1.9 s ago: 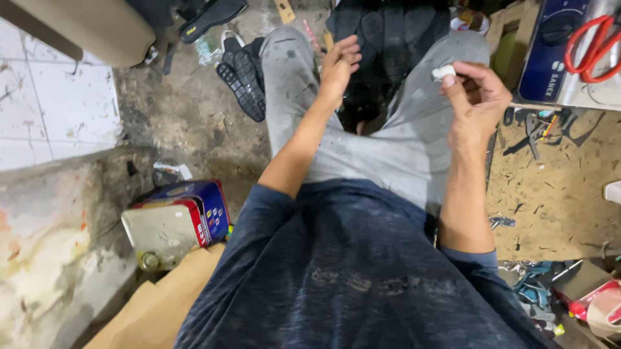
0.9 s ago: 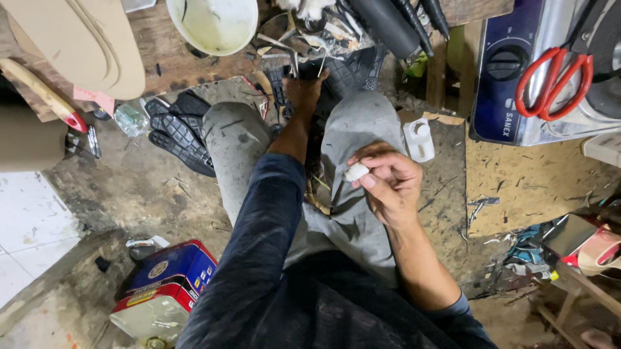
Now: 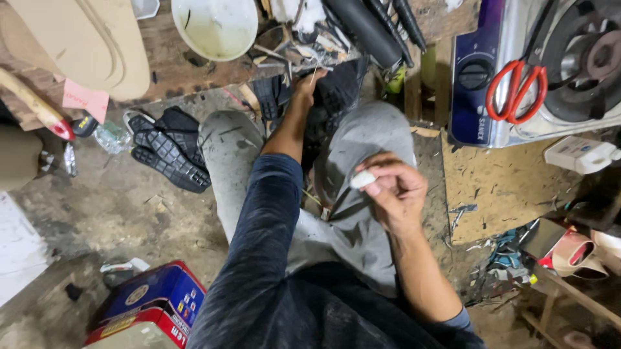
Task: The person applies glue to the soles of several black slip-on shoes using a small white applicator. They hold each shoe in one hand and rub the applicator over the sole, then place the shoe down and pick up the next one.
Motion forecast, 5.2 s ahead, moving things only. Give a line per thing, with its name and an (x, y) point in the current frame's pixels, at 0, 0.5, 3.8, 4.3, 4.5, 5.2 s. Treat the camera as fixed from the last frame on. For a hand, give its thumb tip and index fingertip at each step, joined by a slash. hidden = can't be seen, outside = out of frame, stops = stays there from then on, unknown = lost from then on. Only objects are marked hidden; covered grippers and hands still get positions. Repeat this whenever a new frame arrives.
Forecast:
small white applicator: (363, 179) (422, 162) hidden outside outside outside
black rubber shoe sole: hidden hidden (210, 340) outside outside outside
bunch of black rubber soles: (301, 97) (303, 118) outside stops
left hand: (330, 62)/(311, 65) (301, 120)/(300, 113) outside/(156, 297) outside/(156, 332) outside/(159, 329) outside/(175, 346)
right hand: (370, 188)/(374, 173) (428, 170)/(436, 157) (236, 327)/(242, 311) outside outside outside

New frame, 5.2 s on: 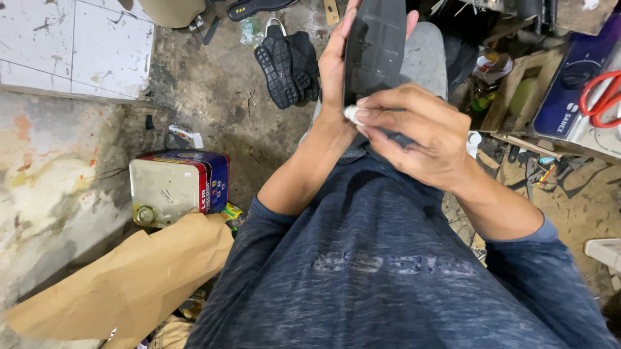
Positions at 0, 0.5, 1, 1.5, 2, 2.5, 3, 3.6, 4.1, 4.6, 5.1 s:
small white applicator: (353, 114) (367, 113) (395, 88) (452, 70) (408, 86) (408, 95) (412, 95) (475, 35) (489, 8) (458, 27) (403, 80)
black rubber shoe sole: (376, 47) (380, 39) (377, 41) (369, 58) (379, 66) (388, 75) (394, 79) (402, 88) (416, 101) (411, 99) (416, 92)
left hand: (347, 14)/outside (340, 6)/(385, 1) (336, 9)/(383, 7) (337, 36)/(374, 3) (350, 42)/outside (352, 60)/(401, 7) (345, 81)/(402, 25) (346, 99)/(405, 41) (360, 113)/(424, 53) (364, 103)/(425, 51) (348, 51)/(422, 40)
right hand: (365, 120)/(367, 107) (379, 124)/(383, 111) (400, 102)/(405, 90) (450, 71)/(465, 53) (411, 103)/(419, 90) (413, 103)/(419, 92) (430, 90)/(437, 78) (480, 46)/(494, 36) (495, 31)/(505, 12) (461, 45)/(471, 30) (409, 92)/(419, 78)

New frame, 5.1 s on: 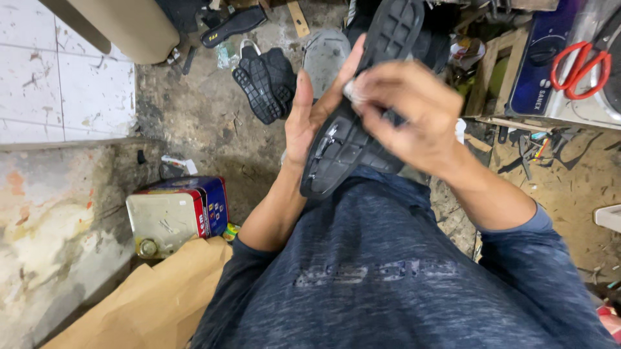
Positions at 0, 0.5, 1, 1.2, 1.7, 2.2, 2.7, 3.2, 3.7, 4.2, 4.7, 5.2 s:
small white applicator: (352, 90) (325, 131) (329, 152) (377, 63) (357, 77) (389, 83) (394, 77) (387, 75) (379, 77) (378, 78) (377, 79) (376, 83)
black rubber shoe sole: (361, 102) (359, 97) (353, 89) (352, 95) (338, 110) (305, 108) (254, 80) (247, 89) stops
left hand: (294, 72)/(367, 49) (283, 68)/(359, 42) (275, 63)/(351, 36) (279, 67)/(356, 46) (276, 84)/(347, 65) (272, 95)/(300, 75) (253, 87)/(237, 73) (338, 118)/(331, 93) stops
right hand: (361, 100)/(366, 87) (338, 139)/(341, 131) (341, 160)/(341, 150) (373, 82)/(378, 72) (365, 83)/(369, 73) (393, 88)/(399, 75) (397, 82)/(403, 67) (392, 82)/(396, 64) (383, 82)/(386, 66) (384, 85)/(386, 68) (382, 86)/(385, 69) (381, 89)/(383, 76)

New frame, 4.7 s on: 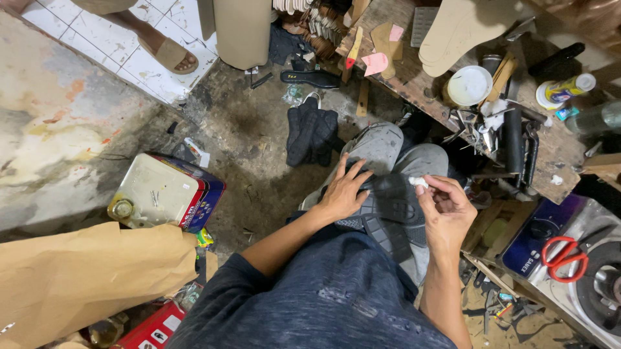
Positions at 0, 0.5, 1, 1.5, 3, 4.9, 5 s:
small white applicator: (417, 181) (414, 183) (413, 186) (414, 187) (468, 182) hidden (434, 136)
black rubber shoe sole: (381, 199) (381, 199) (381, 199) (375, 202) (385, 133) (413, 170) (415, 168)
left hand: (366, 194)/(370, 173) (365, 194)/(368, 174) (365, 195)/(368, 174) (358, 203)/(365, 176) (344, 145)/(372, 108) (381, 148)/(400, 124) (388, 142)/(408, 120)
right hand: (419, 188)/(427, 178) (415, 190)/(421, 182) (415, 192)/(422, 183) (415, 193)/(421, 185) (469, 188)/(480, 180) (465, 132)/(471, 130) (445, 150)/(453, 144)

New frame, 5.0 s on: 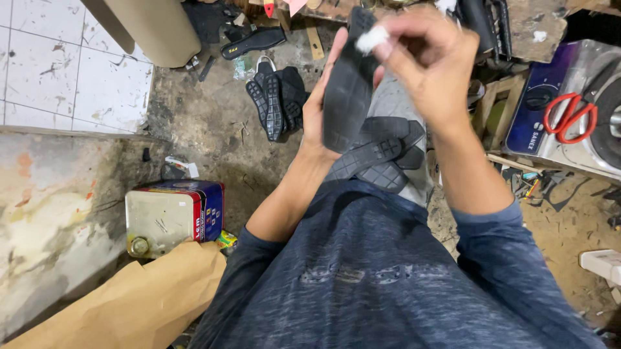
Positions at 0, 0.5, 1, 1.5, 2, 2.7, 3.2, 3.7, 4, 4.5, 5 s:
small white applicator: (372, 39) (350, 82) (333, 130) (331, 125) (345, 127) (415, 56) (384, 124) (386, 53) (376, 64) (362, 88) (344, 132)
black rubber shoe sole: (349, 85) (362, 80) (356, 70) (349, 64) (334, 59) (317, 59) (325, 85) (359, 127) (361, 128) (360, 123) (356, 115)
left hand: (330, 69)/(343, 34) (338, 63)/(354, 31) (329, 52)/(348, 22) (320, 48)/(337, 23) (306, 40)/(326, 28) (277, 43)/outside (298, 67)/(329, 38) (339, 127)/(348, 75) (342, 126)/(356, 73) (311, 107)/(359, 70) (298, 96)/(353, 64)
right hand: (390, 49)/(396, 37) (353, 92)/(356, 79) (344, 130)/(343, 117) (341, 136)/(337, 124) (356, 134)/(353, 123) (430, 59)/(417, 53) (397, 128)/(393, 113) (391, 60)/(400, 44) (382, 78)/(386, 63) (368, 92)/(372, 78) (355, 133)/(355, 122)

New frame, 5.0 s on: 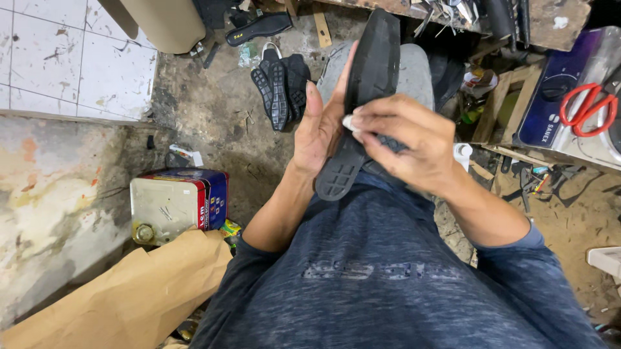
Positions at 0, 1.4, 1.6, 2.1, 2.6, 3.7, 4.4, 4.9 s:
small white applicator: (351, 122) (360, 99) (344, 131) (342, 123) (342, 137) (352, 131) (382, 86) (375, 92)
black rubber shoe sole: (364, 105) (364, 78) (360, 70) (355, 63) (343, 56) (349, 66) (358, 78) (358, 77)
left hand: (304, 84)/(362, 51) (312, 71)/(365, 48) (305, 67)/(359, 43) (327, 62)/(348, 28) (327, 65)/(328, 13) (326, 81)/(340, 28) (327, 102)/(352, 50) (326, 102)/(352, 52)
right hand: (363, 123)/(363, 112) (360, 113)/(363, 100) (353, 135)/(353, 120) (350, 136)/(351, 124) (349, 146)/(346, 134) (365, 130)/(367, 120) (404, 86)/(406, 77) (386, 91)/(388, 84)

